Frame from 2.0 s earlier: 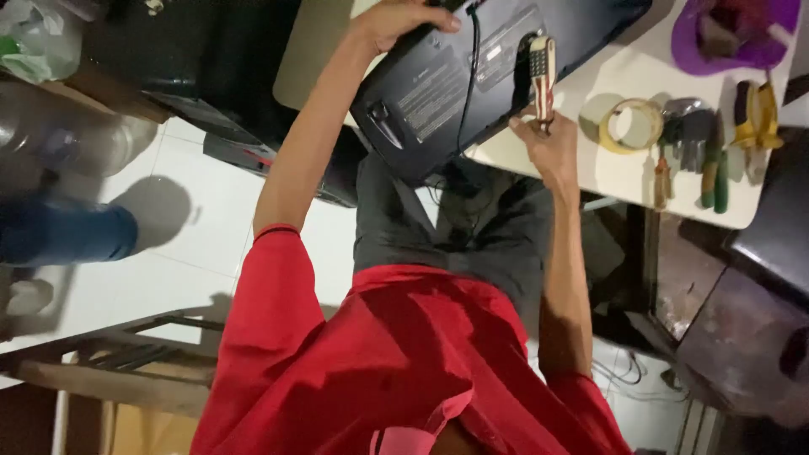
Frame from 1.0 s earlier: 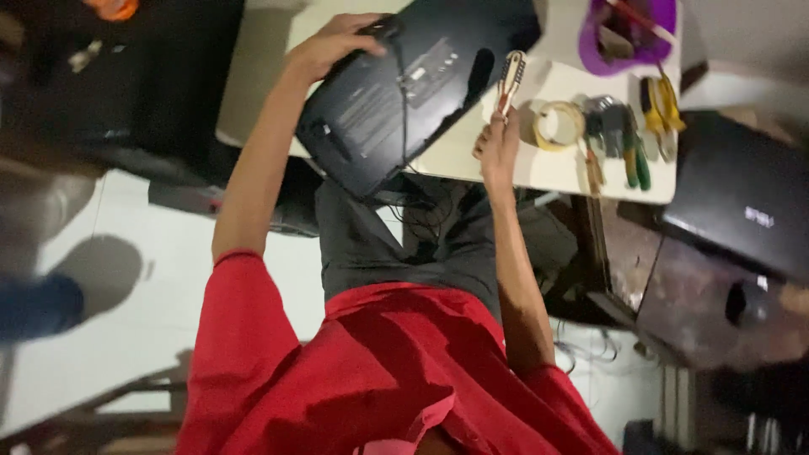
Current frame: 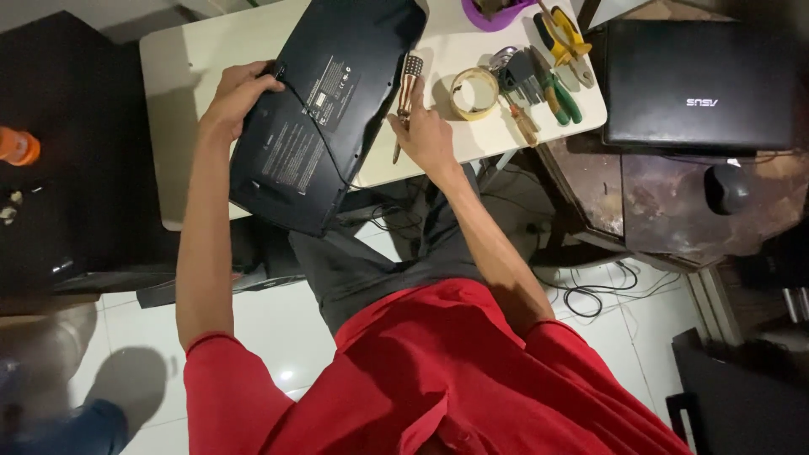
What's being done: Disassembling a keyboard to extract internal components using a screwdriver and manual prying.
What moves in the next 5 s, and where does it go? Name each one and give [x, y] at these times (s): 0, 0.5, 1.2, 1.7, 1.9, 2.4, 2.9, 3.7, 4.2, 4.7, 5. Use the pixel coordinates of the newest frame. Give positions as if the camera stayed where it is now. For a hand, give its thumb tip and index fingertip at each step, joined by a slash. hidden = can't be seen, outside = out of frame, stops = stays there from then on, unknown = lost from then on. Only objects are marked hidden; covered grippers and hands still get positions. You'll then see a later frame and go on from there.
black keyboard: [329, 101] [330, 105] [331, 115] stops
small amber-handled screwdriver: [522, 120] [526, 104] [476, 128] [340, 145] [308, 153] [266, 177] [252, 183] [253, 178] [243, 197] [251, 198] [252, 203]
left hand: [275, 88]/[283, 69] [278, 94]/[285, 77] [291, 111]/[284, 93] [244, 129]/[250, 114] [214, 176]/[221, 166] [247, 207]/[242, 198] [244, 208]/[240, 201] [246, 205]/[244, 201] [242, 208]/[240, 201] [236, 201]/[244, 209] [242, 205]/[254, 213]
right hand: [394, 117]/[423, 77] [510, 124]/[519, 107] [461, 133]/[465, 120] [317, 166]/[310, 154] [284, 173]/[276, 155] [234, 204]/[216, 184] [224, 205]/[221, 190] [226, 200]/[228, 187] [188, 191]/[203, 209] [196, 176]/[219, 207] [195, 184]/[223, 211]

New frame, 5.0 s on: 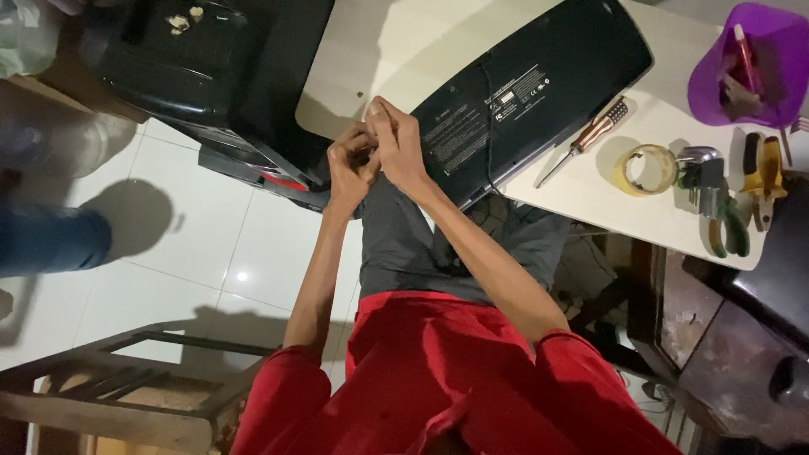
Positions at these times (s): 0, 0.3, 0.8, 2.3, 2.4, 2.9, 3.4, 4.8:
small amber-handled screwdriver: [373, 136] [377, 138] [373, 136] [374, 109] [377, 107] [377, 104] [377, 104] [383, 96]
left hand: [381, 138]/[384, 151] [385, 141]/[386, 150] [385, 139]/[387, 148] [379, 137]/[382, 132] [376, 137]/[381, 131] [384, 134]/[384, 130] [380, 135]/[381, 125] [382, 125]/[379, 117]
right hand: [379, 101]/[381, 139] [376, 95]/[390, 135] [366, 97]/[385, 134] [378, 117]/[368, 99] [375, 114]/[371, 95] [376, 112]/[368, 85] [372, 109]/[370, 92] [378, 106]/[368, 80]

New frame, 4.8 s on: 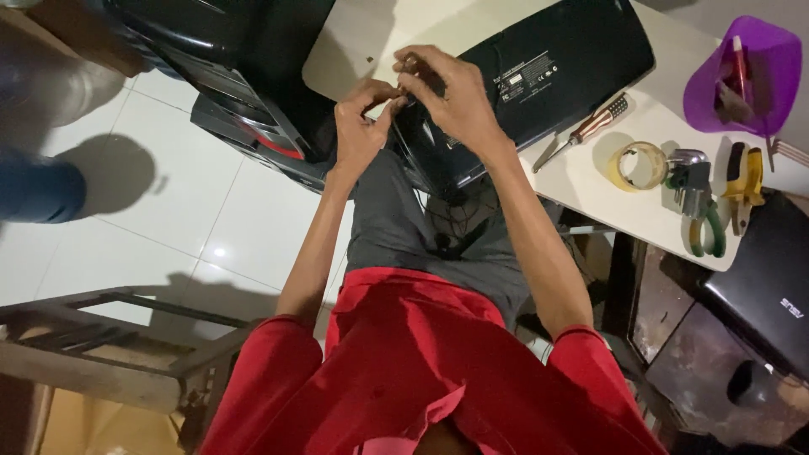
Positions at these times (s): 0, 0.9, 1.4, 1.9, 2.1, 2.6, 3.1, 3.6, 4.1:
small amber-handled screwdriver: [407, 73] [452, 153] [457, 154] [434, 173] [436, 174] [456, 189] [511, 149] [490, 169] [464, 149]
left hand: [401, 104]/[399, 95] [454, 122]/[455, 121] [451, 113]/[454, 116] [428, 135]/[439, 145] [430, 149]/[448, 165] [391, 82]/[405, 94] [449, 151]/[470, 142] [451, 170]/[466, 156] [443, 164]/[445, 131]
right hand: [402, 82]/[397, 54] [461, 170]/[449, 165] [465, 169]/[452, 165] [445, 185]/[429, 181] [444, 185]/[425, 196] [459, 202]/[448, 191] [521, 151]/[516, 140] [488, 165]/[489, 153] [455, 154]/[454, 142]

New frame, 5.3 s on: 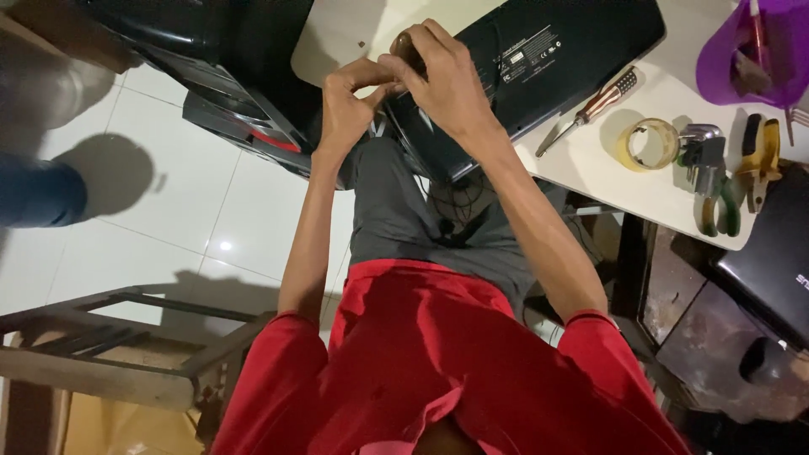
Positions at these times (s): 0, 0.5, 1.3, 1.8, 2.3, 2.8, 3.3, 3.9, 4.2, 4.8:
small amber-handled screwdriver: [403, 56] [397, 66] [391, 66] [389, 96] [389, 101] [382, 94] [388, 109] [385, 108] [390, 105] [380, 100]
left hand: [393, 91]/[394, 78] [390, 96]/[389, 85] [387, 99]/[384, 90] [393, 99]/[395, 101] [393, 103]/[398, 108] [389, 104]/[395, 96] [398, 114]/[394, 127] [397, 110]/[394, 121] [393, 105]/[397, 116] [358, 101]/[399, 107]
right hand: [384, 62]/[399, 52] [381, 76]/[395, 66] [376, 72]/[384, 52] [402, 52]/[389, 91] [394, 54]/[391, 99] [387, 52]/[368, 73] [406, 59]/[395, 106] [400, 59]/[391, 106] [403, 55]/[404, 103] [388, 43]/[393, 93]

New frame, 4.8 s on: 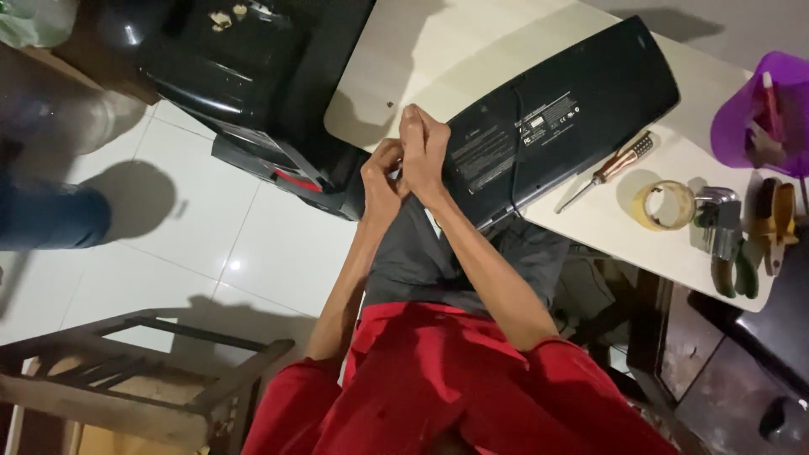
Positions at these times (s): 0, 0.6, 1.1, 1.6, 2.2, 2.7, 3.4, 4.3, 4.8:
small amber-handled screwdriver: [403, 154] [406, 152] [415, 154] [408, 142] [402, 137] [420, 150] [406, 160] [413, 136] [418, 132]
left hand: [384, 157]/[420, 160] [413, 149]/[412, 162] [417, 156]/[416, 169] [413, 149]/[420, 160] [413, 152]/[414, 150] [416, 157]/[417, 163] [416, 163]/[416, 168] [407, 147]/[409, 150] [409, 149]/[411, 142]
right hand: [414, 104]/[416, 148] [402, 118]/[416, 151] [413, 110]/[434, 153] [418, 102]/[407, 144] [413, 110]/[396, 134] [410, 115]/[440, 144] [403, 116]/[420, 158] [402, 101]/[410, 143] [403, 107]/[398, 119]

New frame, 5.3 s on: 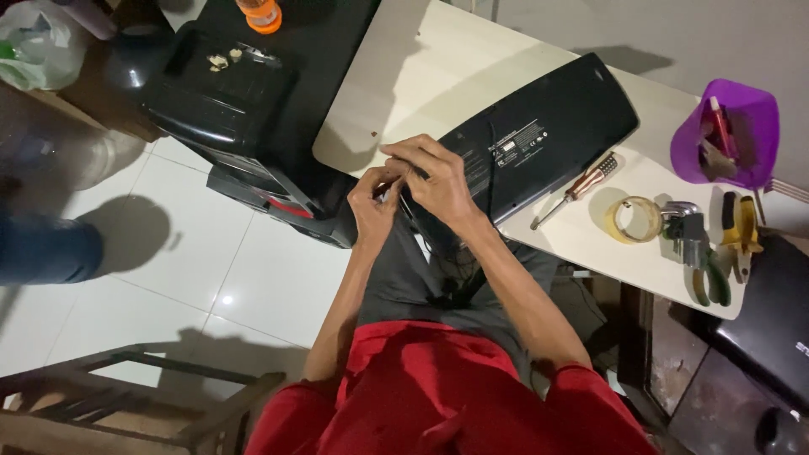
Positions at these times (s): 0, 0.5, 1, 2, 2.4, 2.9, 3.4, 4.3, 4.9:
small amber-handled screwdriver: [412, 169] [408, 167] [413, 162] [414, 159] [418, 156] [414, 159] [413, 158] [413, 155] [406, 151]
right hand: [391, 159]/[381, 153] [383, 158]/[381, 149] [385, 150]/[379, 140] [402, 151]/[391, 129] [408, 147]/[398, 127] [404, 148]/[387, 131] [404, 160]/[395, 134] [408, 159]/[401, 129] [403, 162]/[394, 137]

